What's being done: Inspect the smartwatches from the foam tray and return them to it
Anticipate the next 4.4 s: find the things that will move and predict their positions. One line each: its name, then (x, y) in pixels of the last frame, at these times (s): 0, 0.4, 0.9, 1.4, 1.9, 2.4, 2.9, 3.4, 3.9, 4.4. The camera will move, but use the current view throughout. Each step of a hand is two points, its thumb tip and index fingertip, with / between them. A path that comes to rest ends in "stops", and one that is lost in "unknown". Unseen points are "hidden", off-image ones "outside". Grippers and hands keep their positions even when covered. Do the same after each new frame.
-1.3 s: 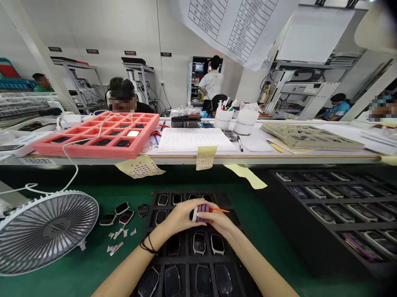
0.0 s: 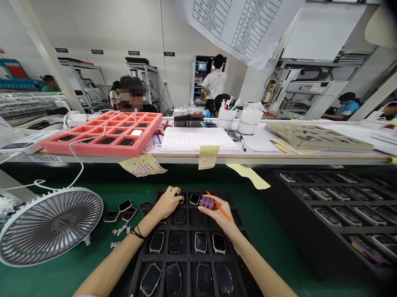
orange pry stick: (220, 209) (218, 208) (218, 210) (223, 212) (231, 214) (227, 213) (230, 213) (229, 210) (228, 211) (234, 204)
bunch of purple smartwatches: (207, 202) (206, 204) (205, 205) (207, 205) (216, 205) (213, 207) (214, 206) (214, 204) (212, 203) (218, 199)
purple smartwatch: (179, 216) (179, 216) (179, 216) (179, 216) (179, 216) (179, 216) (179, 216) (179, 216) (179, 216) (198, 215)
left hand: (178, 198)/(184, 200) (180, 196)/(184, 200) (180, 197)/(182, 201) (180, 198)/(182, 201) (180, 200)/(183, 203) (180, 202)/(180, 204) (179, 200)/(180, 203) (179, 197)/(181, 201) (179, 196)/(182, 201) (199, 223)/(206, 207)
right hand: (200, 208)/(202, 198) (198, 210)/(200, 199) (197, 210)/(199, 201) (201, 210)/(203, 200) (209, 209)/(211, 199) (206, 212)/(209, 200) (208, 208)/(209, 198) (207, 206)/(209, 196) (206, 207)/(207, 196) (212, 202)/(212, 195)

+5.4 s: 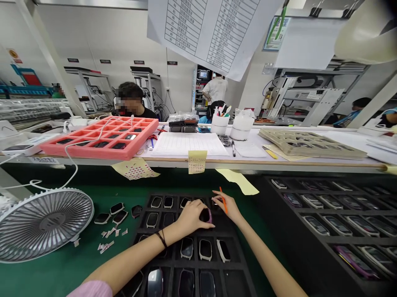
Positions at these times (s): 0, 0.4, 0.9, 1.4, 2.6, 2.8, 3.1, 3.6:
orange pry stick: (224, 201) (228, 201) (216, 218) (209, 230) (182, 252) (182, 255) (178, 256) (180, 259)
purple smartwatch: (205, 215) (204, 217) (203, 220) (203, 223) hidden hidden hidden (192, 227)
purple smartwatch: hidden hidden (168, 220) (161, 216) (167, 229) (167, 232) (168, 234) (165, 232)
left hand: (215, 229)/(208, 213) (210, 217)/(204, 213) (162, 227)/(176, 215) (159, 226)/(164, 214) (167, 232)/(177, 224) (168, 235)/(176, 228) (169, 233)/(176, 233) (163, 227)/(170, 219)
right hand: (212, 197)/(211, 193) (218, 199)/(216, 196) (207, 218)/(201, 211) (202, 229)/(196, 221) (177, 240)/(165, 232) (177, 241)/(166, 230) (174, 244)/(167, 232) (174, 248)/(168, 232)

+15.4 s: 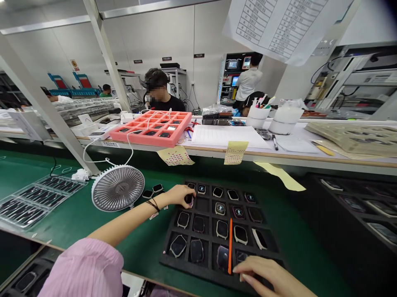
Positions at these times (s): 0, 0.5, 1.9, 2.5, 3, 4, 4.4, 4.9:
orange pry stick: (231, 246) (231, 247) (217, 194) (226, 196) stops
stack of purple and silver smartwatches: (189, 199) (182, 222) (199, 223) (191, 218) (193, 214) (201, 214) (202, 216) (203, 225)
small pink plastic plug: hidden hidden hidden hidden (153, 217) (190, 213) (191, 215) (176, 213)
left hand: (189, 208)/(196, 197) (180, 229)/(189, 223) (197, 234)/(204, 215) (185, 225)/(192, 212) (151, 217)/(152, 217) (191, 210)/(192, 217) (194, 216)/(192, 224) (195, 232)/(190, 226)
right hand: (245, 277)/(234, 278) (236, 248)/(223, 248) (216, 199)/(212, 195) (181, 222)/(181, 207) (195, 206)/(187, 207) (202, 209)/(196, 193) (203, 215)/(195, 198) (205, 223)/(189, 205)

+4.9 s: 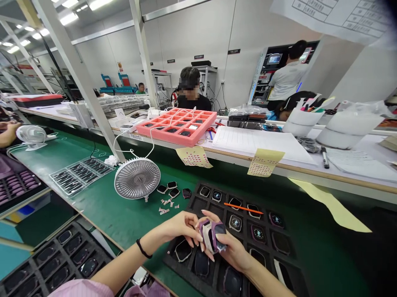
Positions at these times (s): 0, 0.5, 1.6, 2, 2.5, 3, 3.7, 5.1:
stack of purple and silver smartwatches: (213, 236) (207, 236) (220, 222) (222, 221) (223, 223) (227, 222) (225, 224) (216, 226)
small pink plastic plug: (186, 213) (175, 208) (208, 216) (212, 214) hidden hidden hidden hidden
left hand: (203, 240)/(199, 231) (175, 210)/(172, 213) (209, 217)/(209, 220) (211, 216)/(213, 215) (213, 213)/(215, 208) (216, 218)/(217, 207) (216, 219)/(216, 212) (205, 232)/(211, 235)
right hand: (215, 235)/(201, 209) (204, 231)/(198, 211) (221, 217)/(222, 196) (225, 215)/(226, 195) (221, 222)/(223, 203) (226, 221)/(230, 204) (224, 221)/(227, 205) (215, 215)/(202, 207)

